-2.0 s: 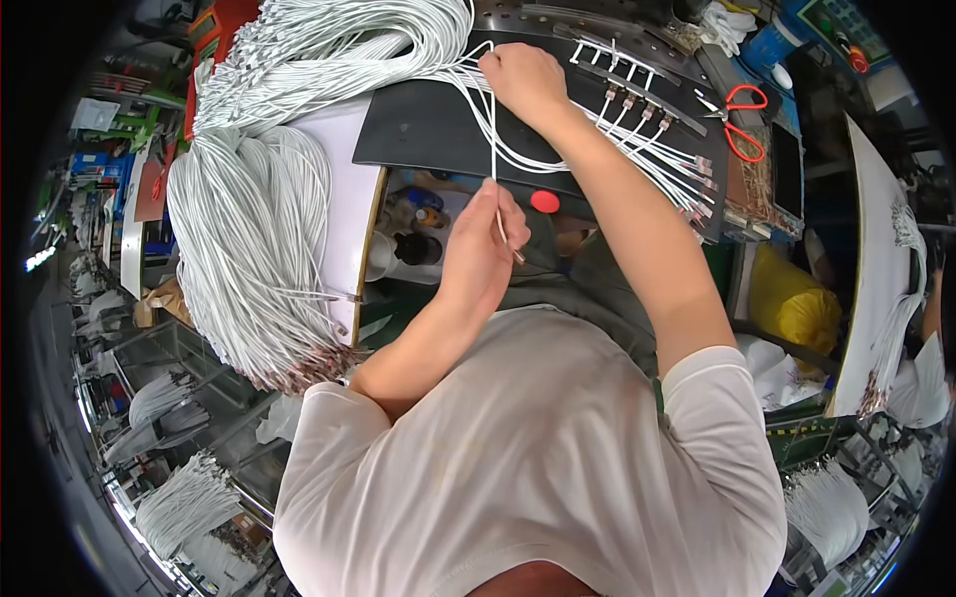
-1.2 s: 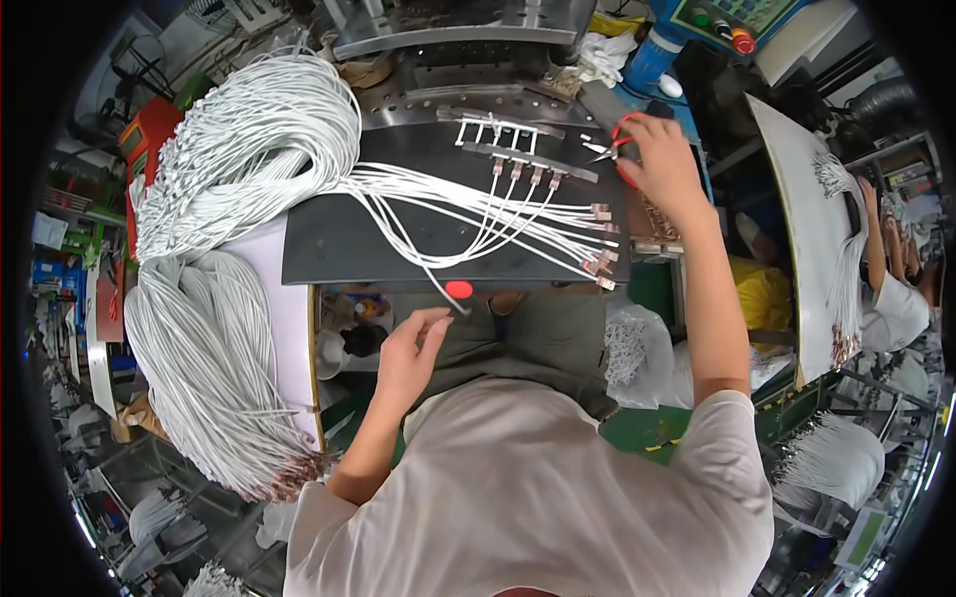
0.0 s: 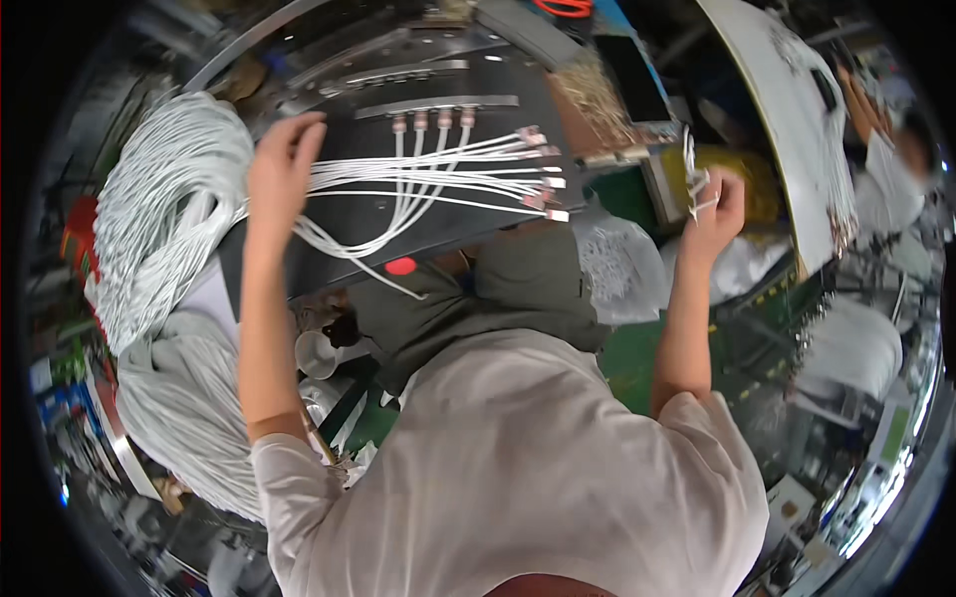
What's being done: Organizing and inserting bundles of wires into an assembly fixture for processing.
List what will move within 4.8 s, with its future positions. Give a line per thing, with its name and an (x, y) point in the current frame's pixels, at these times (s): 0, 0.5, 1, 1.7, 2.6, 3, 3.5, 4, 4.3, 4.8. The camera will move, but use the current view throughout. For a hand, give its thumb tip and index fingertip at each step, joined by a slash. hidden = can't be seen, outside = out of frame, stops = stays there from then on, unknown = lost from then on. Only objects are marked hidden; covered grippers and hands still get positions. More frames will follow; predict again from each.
metal fixture bar: (396, 76) (399, 79) (360, 63) hidden hidden outside (345, 44) hidden hidden hidden
left hand: (320, 130)/(319, 121) (325, 105)/(323, 88) (306, 98)/(299, 85) (248, 238)/(256, 234) (274, 242)/(275, 241) (292, 176)/(279, 145) (285, 61)/(298, 63) (286, 45)/(278, 43) (296, 42)/(289, 34) (306, 49)/(294, 30)
right hand: (710, 178)/(701, 178) (619, 164)/(612, 148) (429, 53)/(415, 40) unknown

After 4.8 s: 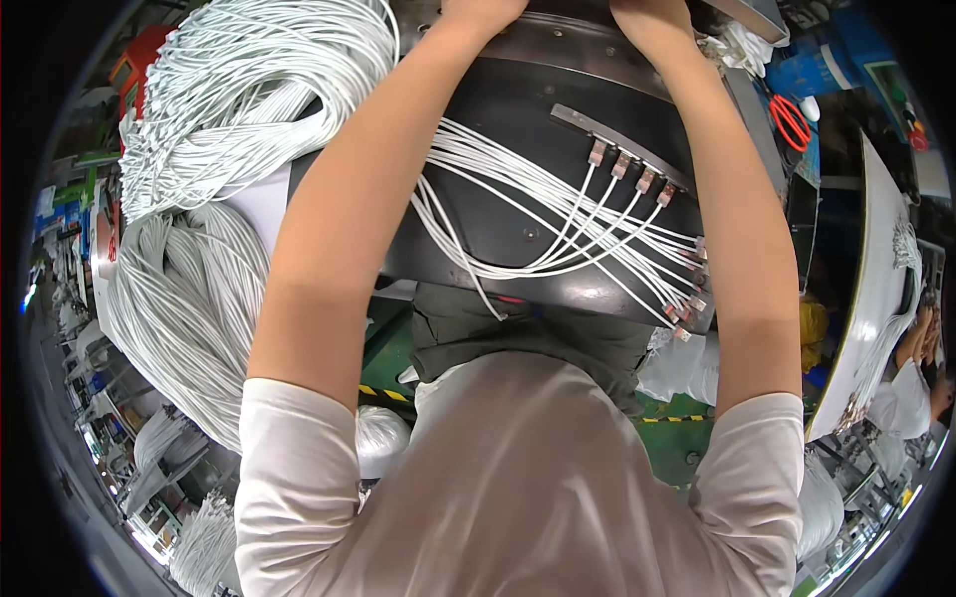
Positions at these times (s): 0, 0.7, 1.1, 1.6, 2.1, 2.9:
left hand: outside (392, 277)/(419, 291) (383, 263)/(398, 269) (387, 248)/(406, 267) (394, 260)/(417, 279) (341, 183)/(358, 213)
right hand: outside (720, 327)/(698, 332) (633, 313)/(623, 308) (624, 297)/(610, 295) (613, 287)/(602, 290) (631, 345)/(642, 347)

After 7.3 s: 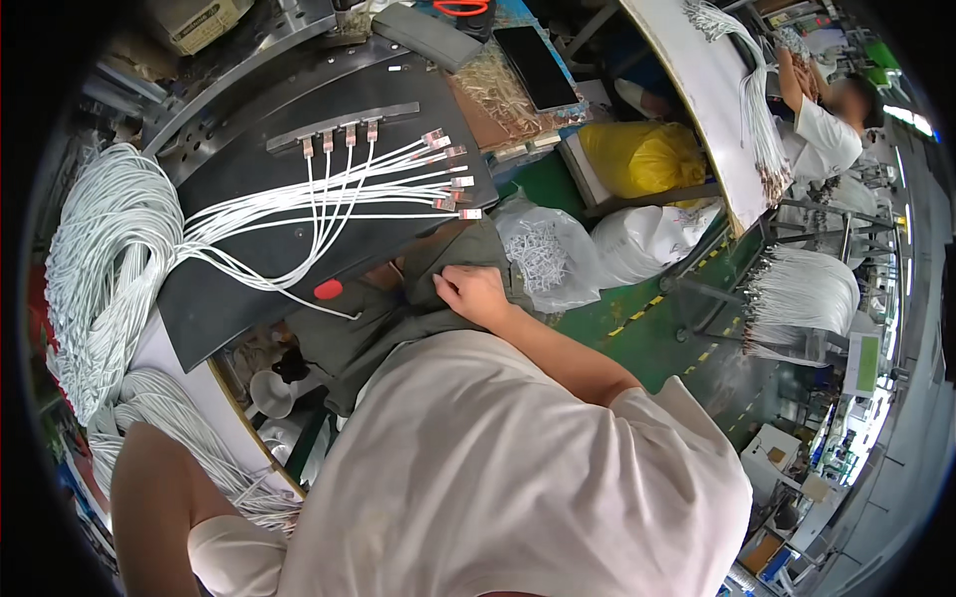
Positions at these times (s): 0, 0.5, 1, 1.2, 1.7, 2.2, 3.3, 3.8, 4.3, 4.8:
metal fixture bar: (342, 124) (342, 124) (342, 124) (342, 124) (342, 124) (342, 124) (283, 102) hidden hidden hidden
bunch of four white cables: (320, 246) (320, 246) (320, 246) (320, 246) (320, 246) (320, 246) (294, 183) (259, 135) (260, 131) (265, 127)
right hand: (437, 278)/(454, 286) (439, 278)/(455, 285) (433, 285)/(452, 291) (414, 282)/(442, 284) (308, 42)/(313, 24) (298, 1)/outside (339, 71)/(336, 60) outside (240, 75)/(243, 40) (277, 56)/(278, 42)

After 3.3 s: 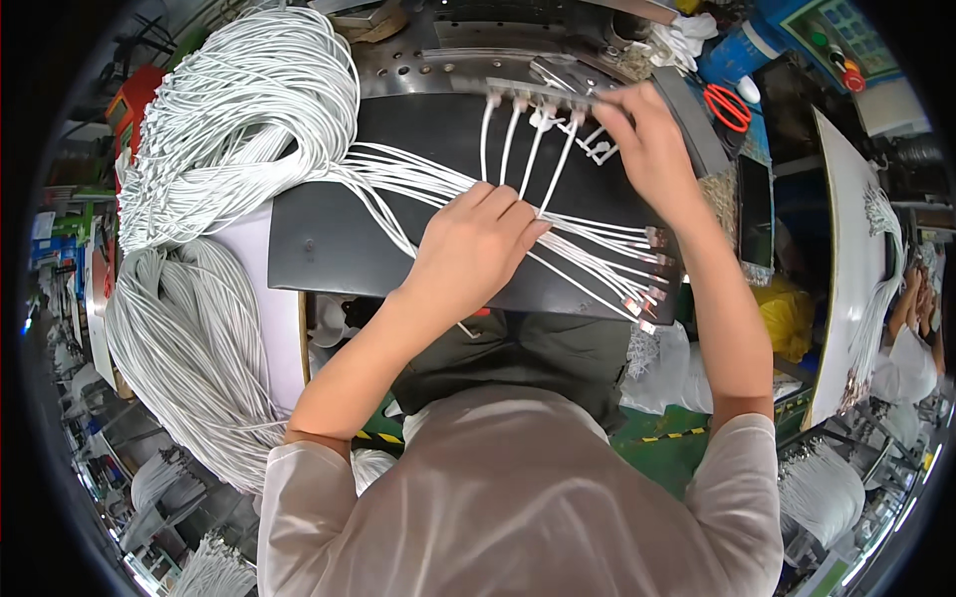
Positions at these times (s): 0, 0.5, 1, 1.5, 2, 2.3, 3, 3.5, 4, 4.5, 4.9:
bunch of four white cables: (508, 191) (493, 112) (494, 106) (497, 103) (489, 117) stops
left hand: (541, 228)/(524, 224) (530, 60)/(520, 48) (483, 37)/(481, 1) (480, 36)/(479, 4) (378, 202)/(375, 175) (355, 239)/(357, 225) (355, 242)/(360, 229) stops
right hand: (607, 106)/(606, 90) outside (496, 32)/outside (537, 36)/(542, 21) outside outside outside outside outside outside (620, 83)/(583, 74)

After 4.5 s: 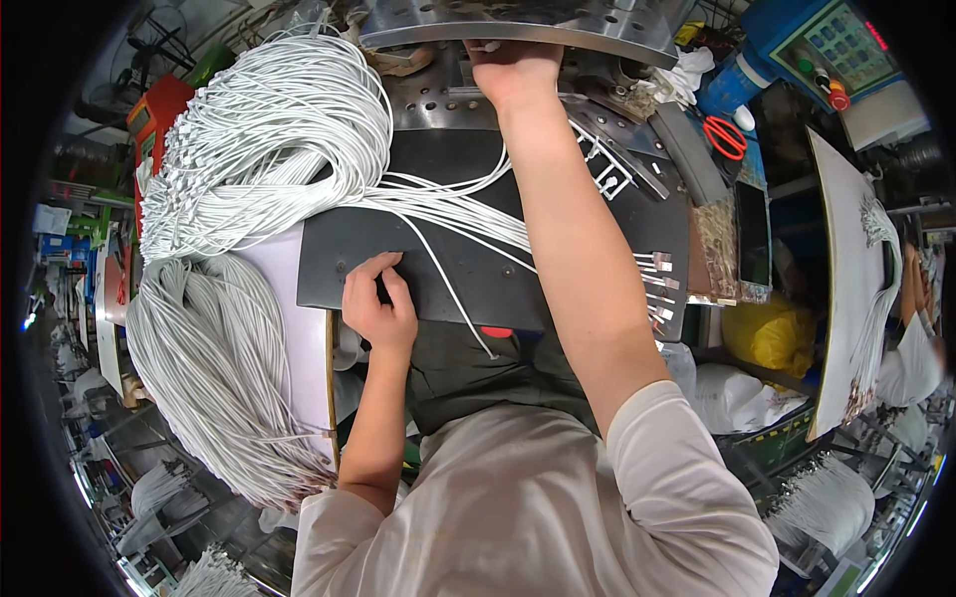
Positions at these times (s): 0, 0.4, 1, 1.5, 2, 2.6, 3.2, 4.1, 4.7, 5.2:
single white cable: (450, 285) (450, 285) (450, 285) (450, 285) (450, 285) (481, 298) hidden hidden hidden hidden
metal fixture bar: (630, 163) (630, 163) (630, 163) (630, 163) (630, 163) (630, 163) (630, 163) (630, 163) (630, 163) (604, 139)
white plastic runner: (600, 164) (600, 164) (600, 164) (600, 164) (600, 164) (600, 164) (742, 358) hidden hidden hidden
bunch of four white cables: hidden hidden (556, 257) (556, 257) (556, 257) (556, 257) (556, 257) (549, 233) (463, 305) (519, 245)
left hand: (385, 267)/(390, 256) (385, 266)/(391, 258) (404, 324)/(422, 332) (387, 314)/(399, 322) (388, 316)/(398, 323) (486, 284)/(468, 233) (432, 210)/(459, 190) (576, 229)/(558, 222) (565, 274)/(572, 293) (569, 159)/(579, 165)
right hand: (542, 15)/outside (628, 123)/(595, 115) (617, 368)/(615, 359) (607, 342)/(600, 339) (606, 343)/(604, 329) (522, 362)/(515, 333) (746, 335)/(717, 333) (629, 262)/(640, 224) (590, 221)/(572, 201) (619, 161)/(627, 145)

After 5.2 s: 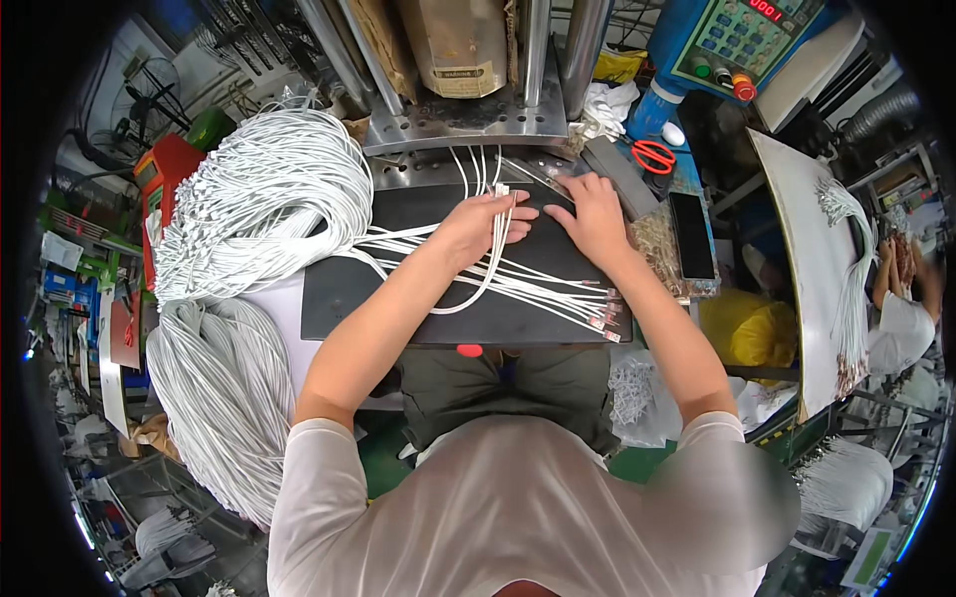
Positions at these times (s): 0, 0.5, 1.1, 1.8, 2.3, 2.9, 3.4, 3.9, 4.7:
metal fixture bar: (541, 179) (535, 183) (534, 184) (544, 191) (547, 195) (541, 204) (540, 206) (542, 220) (542, 220)
bunch of four white cables: (480, 170) (480, 170) (480, 170) (480, 170) (480, 170) (480, 170) (480, 170) (470, 201) (415, 163)
bunch of four white cables: (485, 279) (492, 279) (488, 279) (486, 278) (489, 277) (495, 282) (492, 288) (487, 300) (487, 300)
left hand: (515, 200)/(526, 204) (537, 222)/(534, 229) (533, 211)/(535, 226) (523, 211)/(526, 223) (514, 207)/(517, 221) (512, 215)/(515, 231) (505, 208)/(502, 221) (495, 143)/(479, 147) (411, 171)/(413, 194)
right hand: (557, 195)/(564, 180) (555, 191)/(545, 196) (554, 205)/(546, 198) (550, 213)/(554, 204) (550, 217)/(557, 204) (548, 226)/(549, 217) (548, 228)/(558, 213) (532, 115)/(531, 103) (512, 103)/(517, 95)

